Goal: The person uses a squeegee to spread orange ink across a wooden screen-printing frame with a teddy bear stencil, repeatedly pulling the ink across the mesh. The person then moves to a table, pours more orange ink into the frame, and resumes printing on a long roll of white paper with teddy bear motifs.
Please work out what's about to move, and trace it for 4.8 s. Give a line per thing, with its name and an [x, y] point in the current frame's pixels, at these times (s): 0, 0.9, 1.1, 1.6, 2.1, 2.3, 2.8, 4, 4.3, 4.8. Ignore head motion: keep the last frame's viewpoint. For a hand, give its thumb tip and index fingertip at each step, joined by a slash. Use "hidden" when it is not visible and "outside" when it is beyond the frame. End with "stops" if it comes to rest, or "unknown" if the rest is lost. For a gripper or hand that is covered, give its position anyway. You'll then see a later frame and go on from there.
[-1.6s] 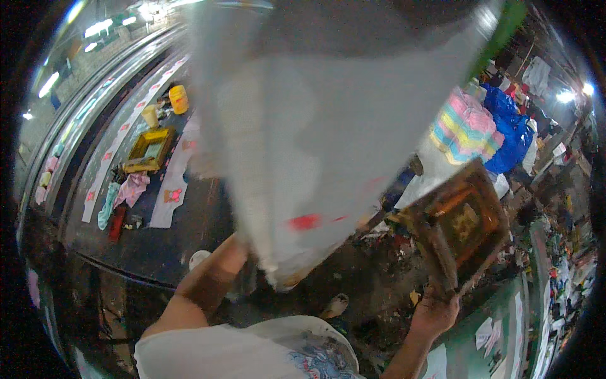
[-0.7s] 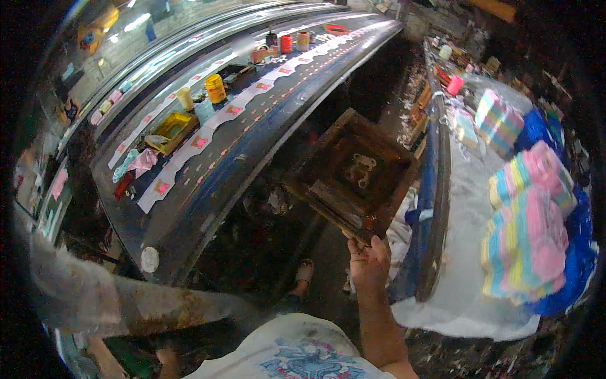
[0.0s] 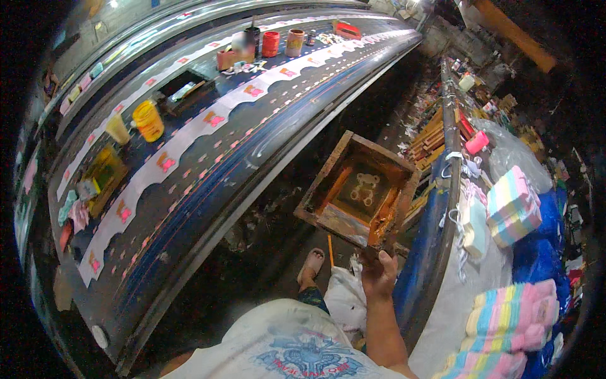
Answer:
wooden screen-printing frame with teddy bear stencil: [360, 192] [368, 92] [363, 85] [351, 80] [356, 75] stops
ink-stained wooden squeegee: [343, 224] [370, 103] [366, 94] [362, 86] [367, 79] [368, 76] [366, 72] [388, 64] stops
jar of orange ink: [294, 43] [294, 43] [294, 43] [294, 43] [294, 43] [294, 43] [287, 45] [371, 58] [373, 62] [375, 63]
left hand: [152, 270]/[154, 269] [325, 144]/[323, 148] [349, 132]/[346, 137] [383, 122]/[380, 128] [326, 78]/[318, 69] [306, 60]/[285, 51] [294, 52]/[274, 45] [362, 70]/[363, 56] [364, 73]/[365, 59] [365, 72]/[368, 61]
right hand: [380, 253]/[382, 233] [395, 105]/[390, 102] [390, 95]/[383, 93] [381, 83]/[372, 83] [382, 77]/[378, 72] [375, 82]/[369, 75] [375, 73]/[368, 69] [393, 68]/[391, 64] stops

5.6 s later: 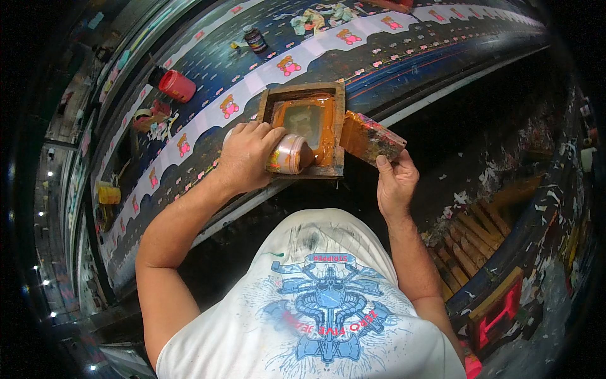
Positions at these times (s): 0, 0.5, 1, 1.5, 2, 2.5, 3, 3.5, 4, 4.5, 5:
wooden screen-printing frame with teddy bear stencil: [303, 129] [303, 129] [303, 129] [303, 129] [303, 129] [303, 129] [303, 129] [313, 133] [236, 180] [173, 296] [159, 323]
ink-stained wooden squeegee: [372, 139] [347, 131] [340, 130] [331, 127] [297, 154] [293, 159] [295, 169] [311, 168] [264, 219] [196, 306] [169, 321]
jar of orange ink: [285, 153] [247, 159] [254, 155] [268, 141] [190, 100] [192, 64] [194, 64] [194, 64] [194, 64] [194, 64] hidden
left hand: [266, 168]/[283, 132] [236, 172]/[248, 135] [240, 168]/[254, 129] [264, 165]/[262, 119] [221, 111]/[194, 89] [209, 63]/[186, 63] [220, 77]/[192, 74] [274, 143]/[269, 124] [220, 227]/[202, 218] [193, 327]/[184, 330] [176, 342]/[174, 349]
right hand: [379, 157]/[381, 142] [356, 147]/[357, 130] [351, 145]/[351, 128] [342, 140]/[342, 122] [321, 160]/[305, 147] [310, 169]/[296, 153] [300, 187]/[292, 169] [356, 167]/[360, 154] [304, 186]/[290, 155] [184, 278]/[176, 261] [153, 300]/[149, 292]

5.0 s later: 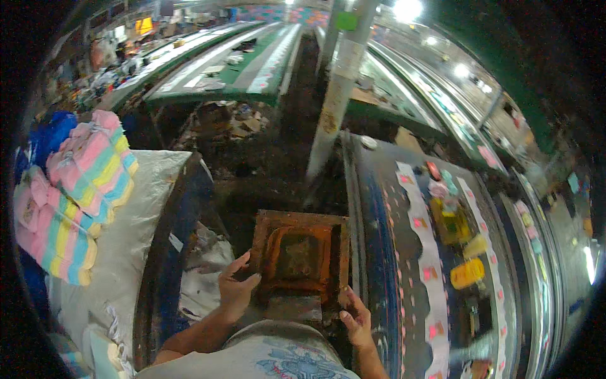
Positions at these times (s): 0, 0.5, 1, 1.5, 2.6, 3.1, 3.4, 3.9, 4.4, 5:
wooden screen-printing frame with teddy bear stencil: [299, 265] [244, 161] [213, 109] [229, 87] [330, 82] [401, 102] [423, 116] [450, 131] [481, 153] [503, 168]
ink-stained wooden squeegee: [294, 309] [258, 200] [228, 124] [242, 96] [330, 88] [395, 105] [416, 117] [444, 130] [477, 152] [500, 168]
left hand: [257, 277]/[249, 255] [215, 192]/[200, 175] [195, 133]/[182, 128] [218, 101]/[206, 99] [312, 83]/[309, 77] [385, 96]/[386, 93] [410, 109]/[411, 106] [440, 122]/[442, 120] [474, 144]/[475, 142] [497, 161]/[497, 159]
right hand: [338, 312]/[348, 288] [293, 177]/[287, 164] [249, 105]/[242, 103] [257, 83]/[250, 82] [347, 91]/[348, 88] [408, 111]/[412, 114] [428, 124]/[432, 128] [453, 140]/[457, 143] [484, 162]/[487, 165] [507, 175]/[509, 179]

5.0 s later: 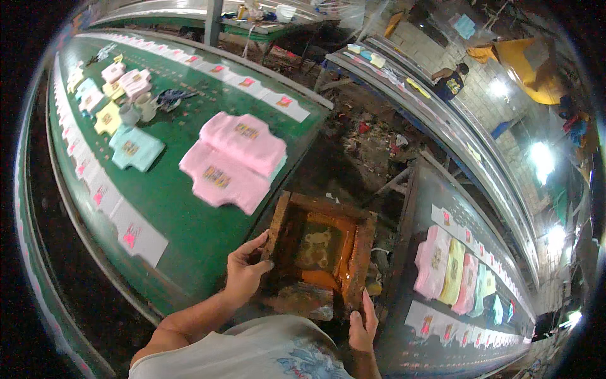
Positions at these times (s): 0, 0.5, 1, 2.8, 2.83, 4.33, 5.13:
wooden screen-printing frame with teddy bear stencil: [315, 256] [380, 159] [352, 93] [285, 64] [283, 62] [237, 59] [181, 54]
ink-stained wooden squeegee: [305, 301] [378, 187] [358, 111] [300, 64] [298, 63] [253, 52] [193, 48]
left hand: [271, 264]/[267, 233] [355, 161]/[349, 143] [335, 100]/[326, 88] [301, 74]/[291, 77] [298, 73]/[288, 75] [264, 66]/[259, 71] [195, 58]/[191, 57]
right hand: [353, 310]/[362, 290] [407, 195]/[406, 187] [381, 112]/[379, 108] [293, 52]/[281, 53] [291, 51]/[279, 51] [240, 43]/[227, 49] [186, 44]/[177, 48]

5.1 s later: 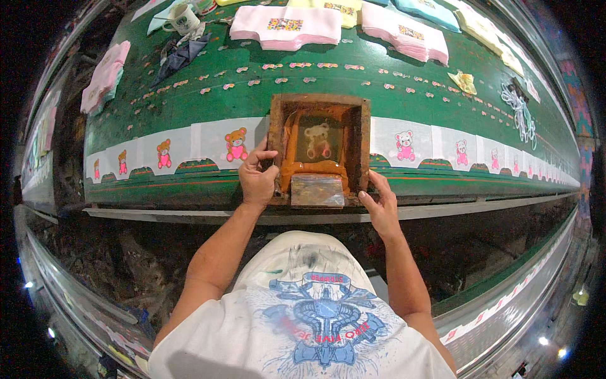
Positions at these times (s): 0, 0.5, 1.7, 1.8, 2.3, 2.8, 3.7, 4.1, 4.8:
wooden screen-printing frame with teddy bear stencil: [318, 150] [324, 151] [323, 148] [323, 147] [322, 149] [324, 150] [395, 152] [403, 152] [395, 151]
ink-stained wooden squeegee: [317, 190] [325, 189] [328, 172] [326, 151] [323, 134] [322, 188] [397, 186] [407, 184] [409, 183]
left hand: [274, 166]/[275, 153] [282, 165]/[284, 157] [281, 161]/[277, 137] [284, 159]/[280, 136] [283, 158]/[281, 139] [282, 162]/[285, 139] [352, 165]/[357, 159] stops
right hand: [360, 194]/[366, 170] [368, 190]/[374, 170] [354, 177]/[336, 163] [353, 156]/[336, 142] [346, 147]/[324, 130] [340, 201]/[323, 184] [413, 199]/[412, 186] [424, 195]/[423, 187] [423, 186]/[415, 176]

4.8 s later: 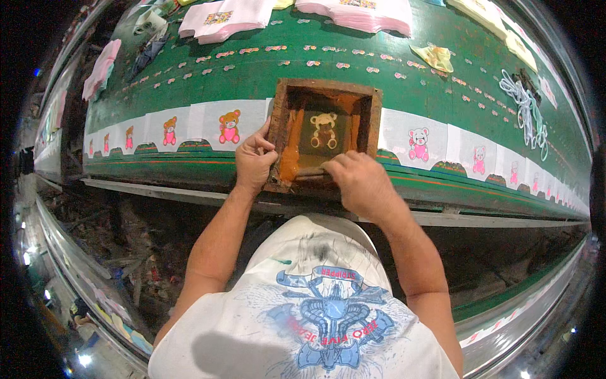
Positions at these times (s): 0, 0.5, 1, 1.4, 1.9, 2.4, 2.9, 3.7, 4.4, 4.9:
wooden screen-printing frame with teddy bear stencil: [323, 138] [327, 140] [333, 137] [333, 136] [331, 138] [397, 145] [406, 148] [416, 148] stops
ink-stained wooden squeegee: [319, 175] [330, 102] [324, 146] [320, 169] [327, 167] [403, 178] [413, 183] [426, 135] [423, 112] [421, 151]
left hand: [275, 152]/[271, 149] [282, 155]/[278, 151] [284, 153]/[286, 134] [283, 152]/[287, 132] [282, 153]/[285, 143] [355, 159]/[360, 153] [364, 159]/[365, 156] [385, 160]/[388, 145] [490, 311]/[501, 328] [377, 159]/[380, 144]
right hand: [340, 182]/[330, 168] [352, 107]/[337, 92] [342, 165]/[322, 144] [342, 183]/[331, 165] [355, 181]/[356, 165] [421, 193]/[427, 181] [432, 197]/[437, 186] [444, 145]/[435, 129] [440, 128]/[425, 108] [440, 167]/[424, 148]

